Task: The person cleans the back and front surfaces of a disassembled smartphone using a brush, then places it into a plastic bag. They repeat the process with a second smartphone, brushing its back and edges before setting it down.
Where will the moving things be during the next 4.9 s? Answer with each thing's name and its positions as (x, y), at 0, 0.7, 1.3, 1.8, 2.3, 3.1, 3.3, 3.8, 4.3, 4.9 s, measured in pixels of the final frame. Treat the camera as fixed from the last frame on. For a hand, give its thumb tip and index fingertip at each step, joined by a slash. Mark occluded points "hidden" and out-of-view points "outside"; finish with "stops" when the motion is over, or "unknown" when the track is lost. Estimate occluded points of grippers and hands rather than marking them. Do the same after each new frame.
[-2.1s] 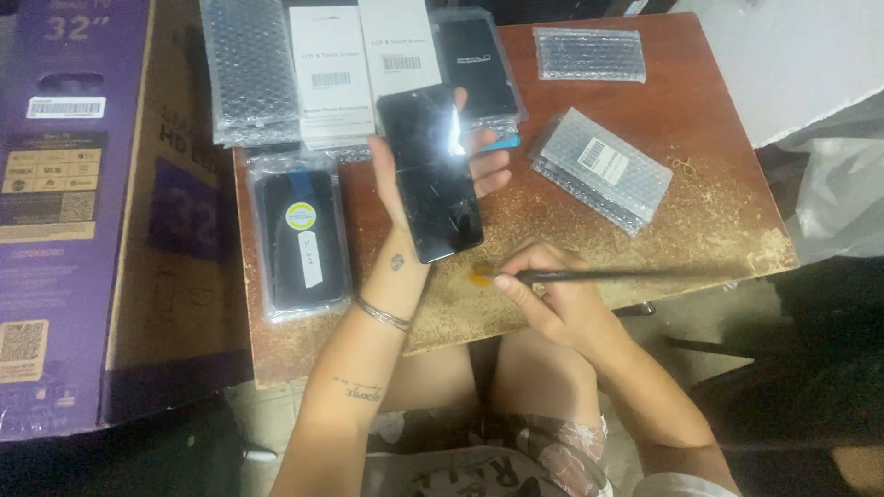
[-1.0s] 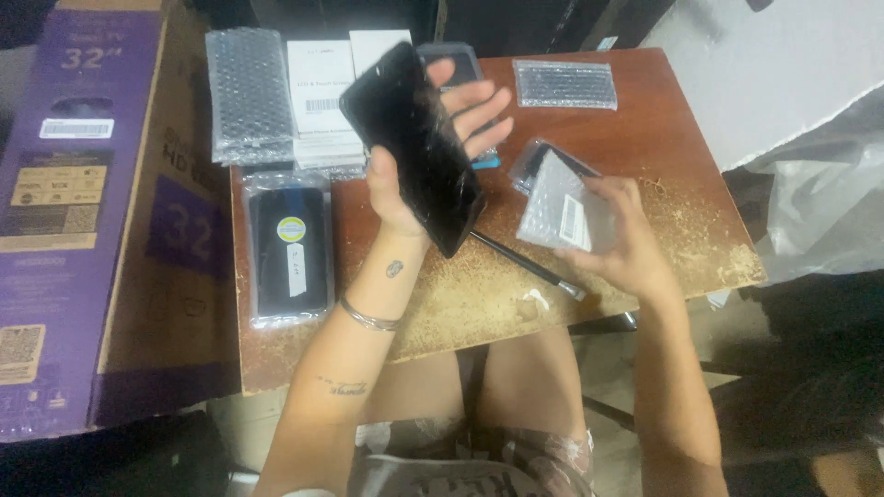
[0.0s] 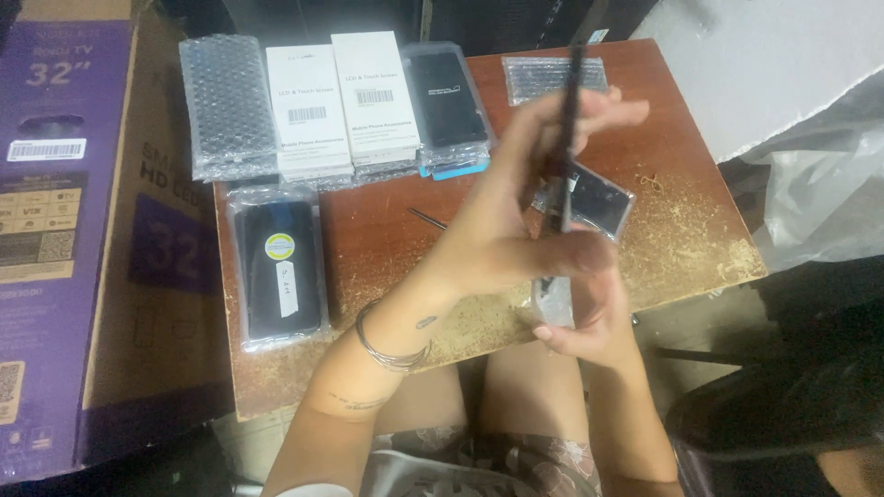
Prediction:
black smartphone with cracked screen: (564, 145) (610, 254) hidden hidden hidden hidden hidden hidden hidden hidden
bubble wrap bag with barcode label: (555, 283) (547, 326) (319, 264) (270, 268) stops
disassembled smartphone with exposed gray back: (594, 199) (594, 199) (594, 199) (594, 199) (563, 202) (520, 219) (503, 224) (469, 212) (470, 225) (439, 205)
clear plastic sleeve: (597, 199) (597, 199) (597, 199) (597, 199) (565, 202) (520, 218) (508, 221) (481, 206) (498, 219) (467, 196)
left hand: (607, 255)/(600, 111) (609, 281)/(643, 206) (220, 239)/(202, 221) (244, 255)/(214, 223) (218, 290)/(181, 250) (433, 180)/(476, 191) (450, 187)/(482, 196) (446, 191)/(450, 177) (422, 180)/(449, 170) (400, 178)/(425, 171)
right hand: (540, 327)/(572, 236) (551, 322)/(561, 223) (320, 260)/(342, 219) (279, 264)/(302, 217) (519, 206)/(546, 160) (576, 235)/(520, 143) (573, 248)/(492, 156) (556, 251)/(503, 144) (582, 178)/(564, 146) (533, 158)/(550, 190)

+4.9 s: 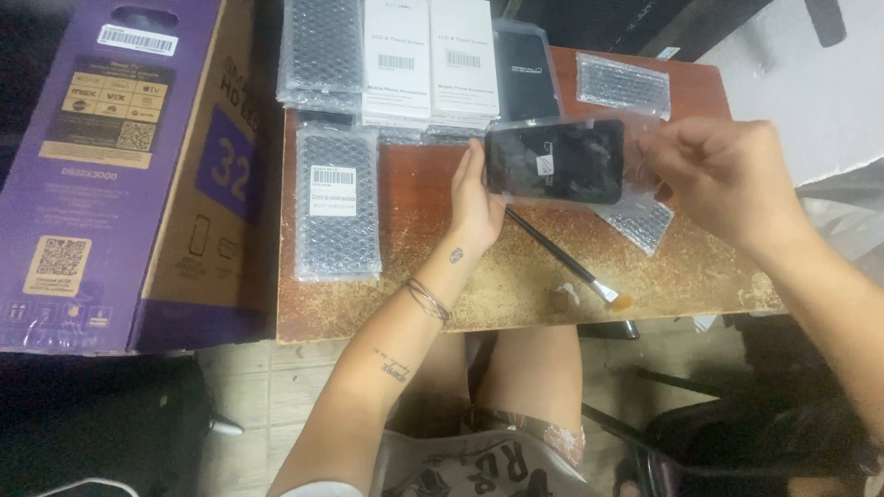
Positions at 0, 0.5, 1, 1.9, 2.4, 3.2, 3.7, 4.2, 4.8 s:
black brush with orange bristles: (550, 246) (550, 246) (550, 246) (550, 246) (550, 246) outside (794, 7) (789, 87) (797, 107)
disassembled smartphone with exposed gray back: (554, 163) (612, 163) (603, 175) (607, 132) (604, 133) (760, 42) outside outside outside
clear plastic sleeve: (573, 163) (622, 152) (624, 153) (634, 179) (638, 189) (669, 108) stops
left hand: (480, 142)/(502, 142) (504, 143)/(551, 163) (519, 150)/(588, 197) (578, 222)/(574, 151) (587, 207)/(536, 139) (632, 121)/outside outside outside (491, 42)/outside
right hand: (639, 141)/(644, 175) (707, 83)/(716, 87) (644, 114)/(677, 117) unknown

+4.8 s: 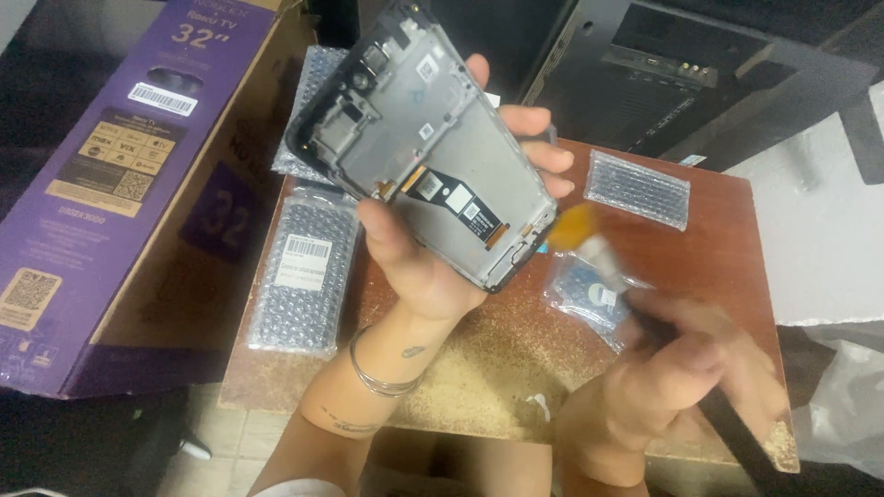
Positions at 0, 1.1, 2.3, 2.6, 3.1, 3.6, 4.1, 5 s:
black brush with orange bristles: (684, 366) (672, 371) (707, 378) (705, 409) (725, 374) (735, 376) (734, 382) (726, 368)
disassembled smartphone with exposed gray back: (425, 149) (429, 145) (446, 172) (589, 299) (553, 239) (565, 183) (608, 212) (586, 184)
left hand: (370, 213)/(483, 69) (335, 218)/(486, 67) (385, 273)/(502, 97) (587, 276)/(603, 182) (510, 352)/(606, 176) (500, 179)/(626, 183) (526, 163)/(672, 206) (520, 190)/(650, 201)
right hand: (714, 339)/(636, 293) (689, 339)/(622, 331) (701, 325)/(615, 328) (691, 351)/(601, 342) (732, 334)/(636, 312) (713, 320)/(649, 310) (685, 335)/(621, 338) (723, 333)/(676, 286)

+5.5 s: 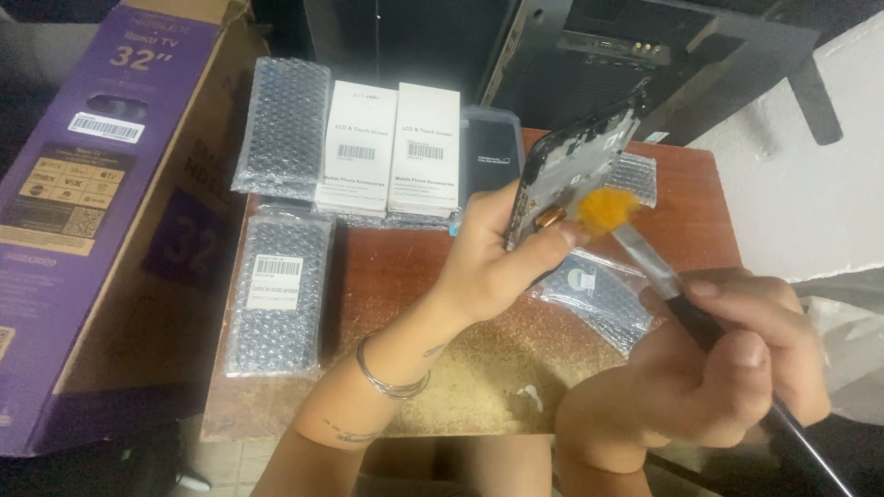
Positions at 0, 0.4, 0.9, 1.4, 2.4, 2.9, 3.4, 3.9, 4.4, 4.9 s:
black brush with orange bristles: (732, 359) (708, 356) (736, 333) (744, 344) (782, 347) (713, 361) (721, 360) (778, 363) (782, 366) (799, 358)
disassembled smartphone with exposed gray back: (573, 168) (578, 179) (589, 195) (590, 205) (584, 186) (577, 173) (593, 194) (600, 206) stops
left hand: (574, 230)/(589, 218) (579, 227)/(599, 207) (555, 253)/(602, 168) (542, 256)/(598, 171) (573, 234)/(602, 205) (561, 219)/(595, 201) (582, 247)/(600, 226) (603, 261)/(585, 259) (605, 260)/(599, 250) (605, 260)/(610, 235)
right hand: (759, 339)/(695, 300) (705, 307)/(660, 273) (734, 293)/(679, 270) (747, 298)/(684, 280) (843, 356)/(758, 316) (718, 311)/(651, 283) (741, 324)/(668, 301) (825, 332)/(742, 313) (838, 352)/(759, 312) (849, 334)/(760, 308)

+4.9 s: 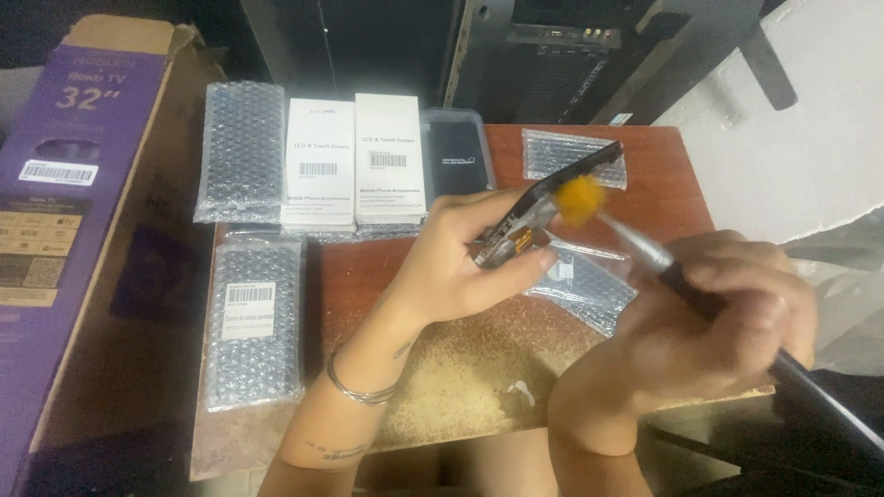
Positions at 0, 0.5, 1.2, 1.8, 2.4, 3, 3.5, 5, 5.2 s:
black brush with orange bristles: (739, 331) (687, 352) (675, 340) (688, 342) (734, 332) (598, 358) (594, 353) (649, 385) (695, 351)
disassembled smartphone with exposed gray back: (539, 204) (537, 199) (529, 197) (534, 199) (520, 196) (487, 191) (412, 168) (472, 193) (464, 162)
left hand: (553, 254)/(557, 227) (548, 244)/(549, 232) (543, 241)/(540, 236) (548, 245)/(553, 218) (518, 256)/(550, 197) (459, 183)/(538, 194) (345, 158)/(476, 123) (472, 196)/(463, 135) (520, 227)/(457, 125)
right hand: (778, 303)/(702, 285) (717, 329)/(657, 306) (705, 322)/(637, 292) (727, 331)/(652, 293) (760, 277)/(686, 246) (584, 319)/(542, 291) (541, 296)/(516, 295) (590, 328)/(573, 333) (655, 325)/(613, 315)

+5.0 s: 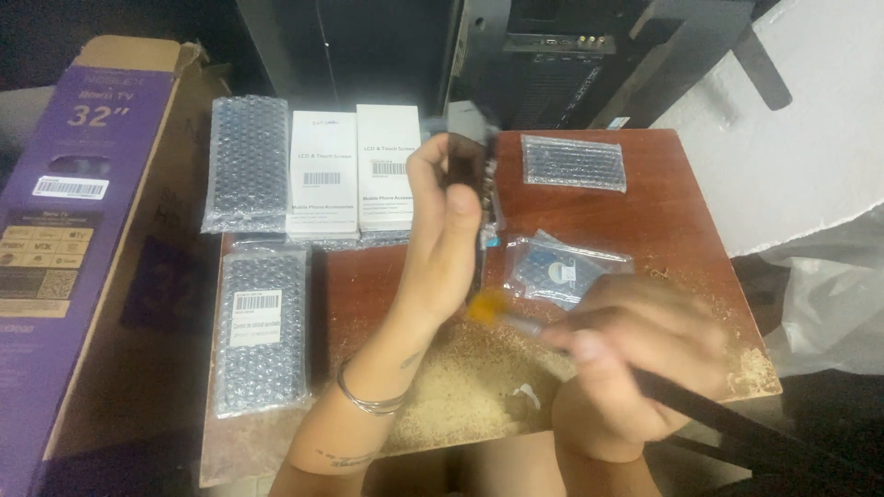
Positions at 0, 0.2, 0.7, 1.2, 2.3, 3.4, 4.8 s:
black brush with orange bristles: (649, 387) (694, 353) (751, 381) (797, 371) (570, 376) (575, 314) (634, 313)
disassembled smartphone with exposed gray back: (474, 200) (466, 170) (526, 277) (475, 275) (328, 180) (449, 209) (478, 237)
left hand: (474, 202)/(465, 144) (521, 233)/(459, 134) (527, 280)/(552, 225) (504, 293)/(535, 262) (276, 167)/(333, 121) (383, 144)/(460, 104) (435, 209)/(525, 158)
right hand: (590, 331)/(574, 336) (654, 328)/(613, 318) (806, 369)/(721, 339) (881, 419)/(757, 335) (526, 330)/(500, 329) (514, 272)/(534, 244) (624, 247)/(587, 264)

